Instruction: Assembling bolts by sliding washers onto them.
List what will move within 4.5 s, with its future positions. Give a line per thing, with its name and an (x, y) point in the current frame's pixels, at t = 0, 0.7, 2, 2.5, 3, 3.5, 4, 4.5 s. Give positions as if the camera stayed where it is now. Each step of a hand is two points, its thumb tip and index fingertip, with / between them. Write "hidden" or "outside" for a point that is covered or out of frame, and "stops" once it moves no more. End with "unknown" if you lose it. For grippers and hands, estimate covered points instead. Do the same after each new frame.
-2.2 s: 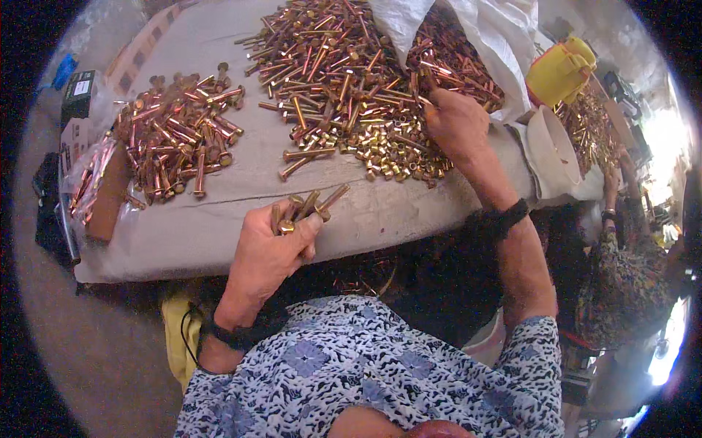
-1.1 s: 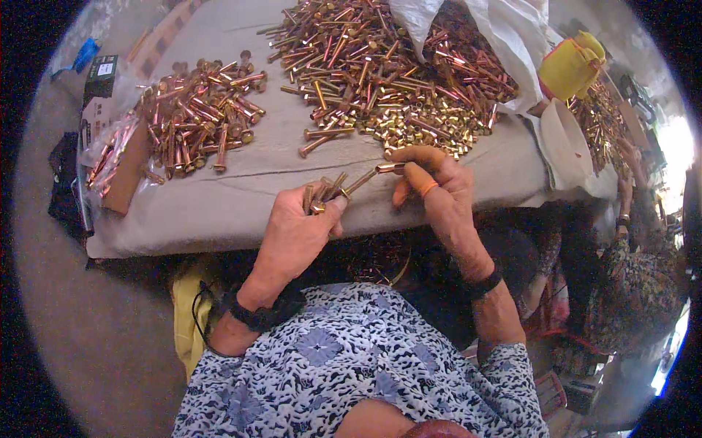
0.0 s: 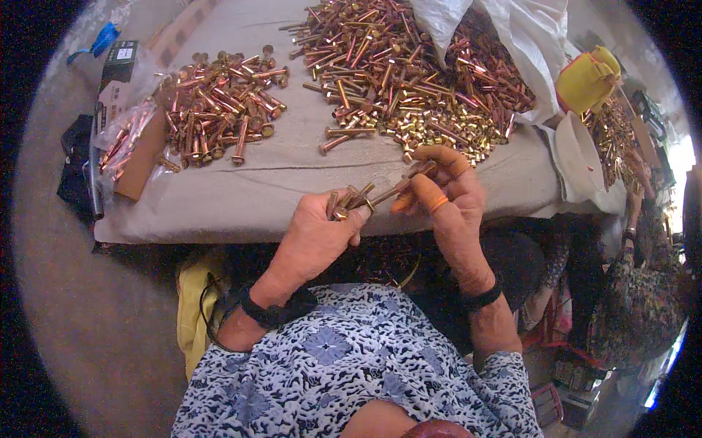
copper-colored sleeve: (417, 174) (381, 197) (380, 194) (376, 198) (379, 203) (384, 200) stops
right hand: (417, 179)/(420, 156) (409, 186)/(407, 182) (406, 194)/(403, 182) (402, 199)/(399, 185) (401, 200)/(402, 196) (405, 193)/(415, 204) (409, 197)/(414, 187) (406, 201)/(409, 187)

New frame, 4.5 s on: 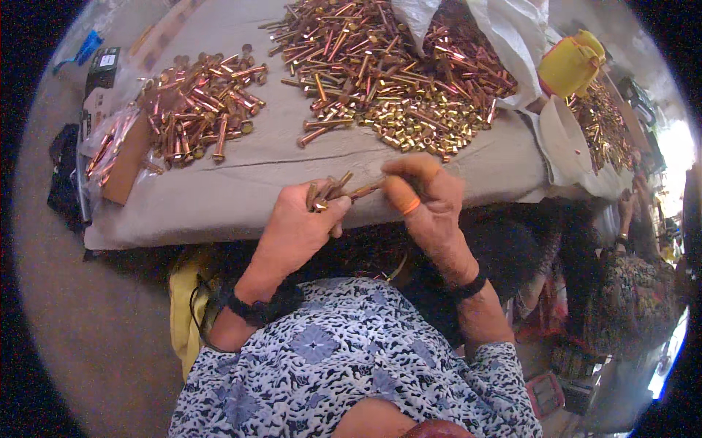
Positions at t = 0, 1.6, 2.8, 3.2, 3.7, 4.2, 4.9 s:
bunch of brass bolts: (324, 194) (275, 132) (327, 148) (305, 149) (319, 153) (308, 173) (326, 182)
brass hex bolt: hidden hidden (345, 145) (323, 143) (336, 149) (338, 164) (362, 172)
left hand: (347, 200)/(344, 210) (267, 125)/(271, 109) (315, 152)/(308, 153) (298, 154)/(287, 154) (309, 159)/(301, 157) (331, 174)/(327, 182) (351, 182)/(349, 191)
right hand: (388, 190)/(390, 176) (351, 160)/(340, 126) (373, 114)/(382, 99) (371, 121)/(373, 105) (378, 147)/(376, 132) (378, 165)/(387, 157) (387, 167)/(387, 156)

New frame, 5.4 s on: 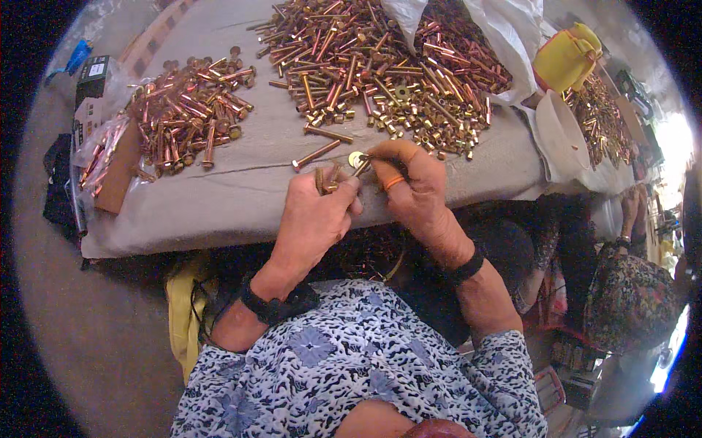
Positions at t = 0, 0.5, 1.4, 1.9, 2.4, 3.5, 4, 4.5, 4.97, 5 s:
bunch of brass bolts: (327, 181) (312, 172) (320, 191) (321, 192) (320, 192) (330, 195) (340, 207) (334, 207) (340, 214) (341, 216)
brass hex bolt: (360, 171) (355, 162) (363, 174) (364, 176) (362, 175) (370, 186) (378, 197) (371, 197) (371, 205) (372, 207)
brass washer: (365, 159) (356, 161) (364, 172) (365, 173) (365, 172) (376, 181) (375, 197) (362, 200) hidden hidden
copper-colored sleeve: hidden hidden (413, 119) (399, 136) (405, 135) (396, 168) (395, 186) (380, 190) (379, 199) (379, 201)
left hand: (356, 180)/(355, 198) (343, 172)/(349, 181) (350, 191)/(350, 203) (353, 192)/(352, 203) (353, 191)/(350, 203) (359, 199)/(356, 211) (372, 207)/(368, 209) (364, 209)/(364, 202) (372, 221)/(366, 223) (374, 224)/(367, 228)
right hand: (374, 167)/(375, 153) (416, 128)/(414, 108) (421, 135)/(423, 104) (409, 146)/(409, 121) (409, 150)/(420, 113) (422, 152)/(420, 126) (416, 161)/(419, 158) (411, 158)/(392, 166) (404, 167)/(388, 178) (404, 167)/(389, 179)

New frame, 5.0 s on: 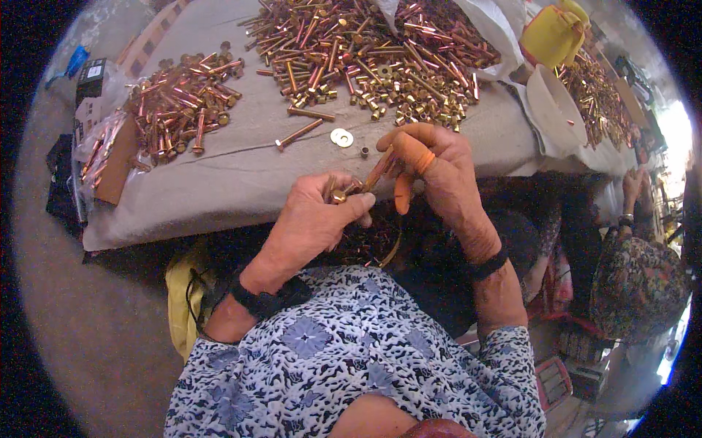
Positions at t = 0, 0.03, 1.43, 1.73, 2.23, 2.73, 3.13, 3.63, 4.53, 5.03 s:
bunch of brass bolts: (339, 192) (340, 194) (318, 203) (332, 194) (325, 191) (332, 188) (318, 183) (316, 186) (296, 188) (278, 193)
brass hex bolt: (371, 182) (372, 183) (364, 186) (376, 184) (368, 178) (374, 176) (365, 171) (342, 212) (325, 227) (314, 223)
copper-colored sleeve: (377, 173) (377, 176) (368, 183) (381, 181) (371, 175) (377, 174) (369, 167) (344, 211) (326, 219) (316, 223)
left hand: (372, 197)/(367, 201) (374, 199)/(369, 206) (352, 201)/(352, 220) (365, 195)/(371, 201) (358, 189)/(363, 194) (364, 186)/(365, 195) (348, 184)/(355, 194) (348, 181)/(351, 199) (320, 180)/(323, 198) (300, 186)/(308, 204)
right hand: (399, 136)/(386, 151) (399, 137)/(387, 152) (533, 113)/(531, 103) (499, 107)/(486, 94) (495, 123)/(488, 100) (583, 95)/(589, 82) (449, 130)/(440, 116) (362, 197)/(371, 193) (323, 239)/(332, 223) (337, 214)/(341, 212)

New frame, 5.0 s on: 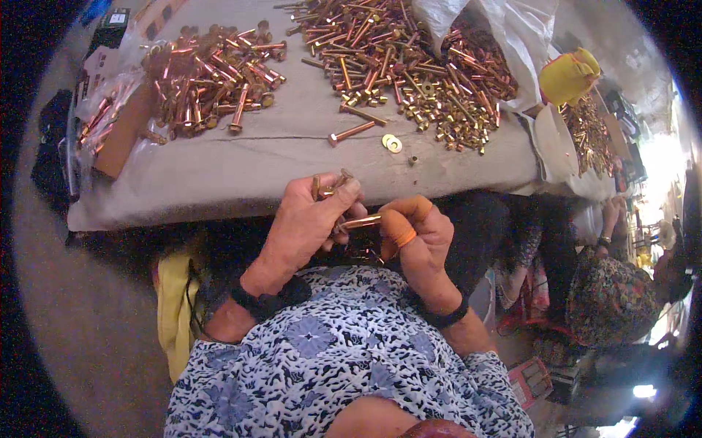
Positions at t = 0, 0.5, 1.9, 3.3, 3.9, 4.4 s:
bunch of brass bolts: (327, 187) (341, 211) (323, 197) (321, 211) stops
brass hex bolt: (361, 221) (371, 208) (366, 189) (358, 209) stops
copper-colored sleeve: (363, 221) (374, 207) (366, 189) (358, 209) stops
left hand: (354, 183)/(355, 202) (365, 211)/(360, 212) (349, 199)/(335, 219) (340, 214)/(333, 221) (336, 215)/(330, 212) (340, 211)/(330, 210)
right hand: (386, 214)/(386, 213) (389, 202)/(388, 203) (388, 184)/(378, 173) (380, 209)/(375, 196) (373, 209)/(370, 196) (377, 199)/(375, 200)

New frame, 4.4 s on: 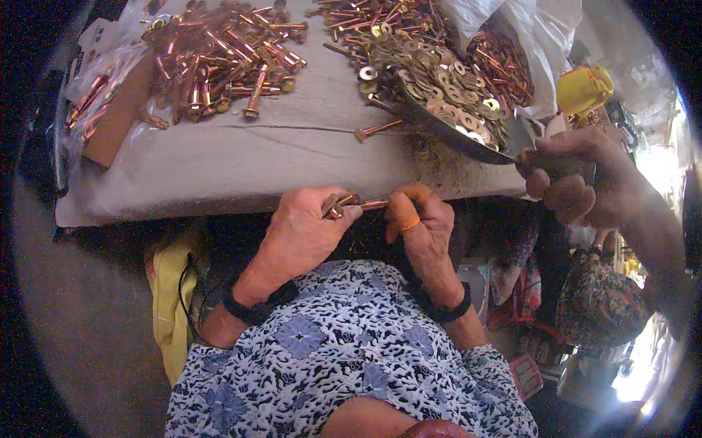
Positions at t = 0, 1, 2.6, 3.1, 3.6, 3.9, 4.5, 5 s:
bunch of brass bolts: (336, 206) (346, 205) (319, 203) (313, 199) (238, 135) (163, 59) (244, 142) (303, 178)
brass hex bolt: (373, 205) (382, 206) (366, 203) (364, 194) (306, 114) (209, 37) stops
copper-colored sleeve: (374, 205) (382, 206) (366, 203) (364, 194) (306, 114) (209, 37) stops
brass hex bolt: hidden hidden hidden hidden hidden hidden (288, 121) (330, 167)
brass washer: hidden hidden hidden hidden hidden hidden (328, 111) (341, 157)
left hand: (355, 209)/(343, 206) (369, 213)/(355, 218) (347, 206)/(341, 209) (338, 204)/(336, 206) (268, 119)/(270, 119) (193, 41)/(190, 47) (288, 125)/(296, 135) (336, 175)/(334, 176)
right hand: (394, 198)/(390, 198) (401, 207)/(401, 205) (394, 181)/(392, 192) (391, 177)/(390, 183) (343, 102)/(348, 90) (328, 95)/(328, 79) (346, 115)/(340, 103) (355, 165)/(350, 155)

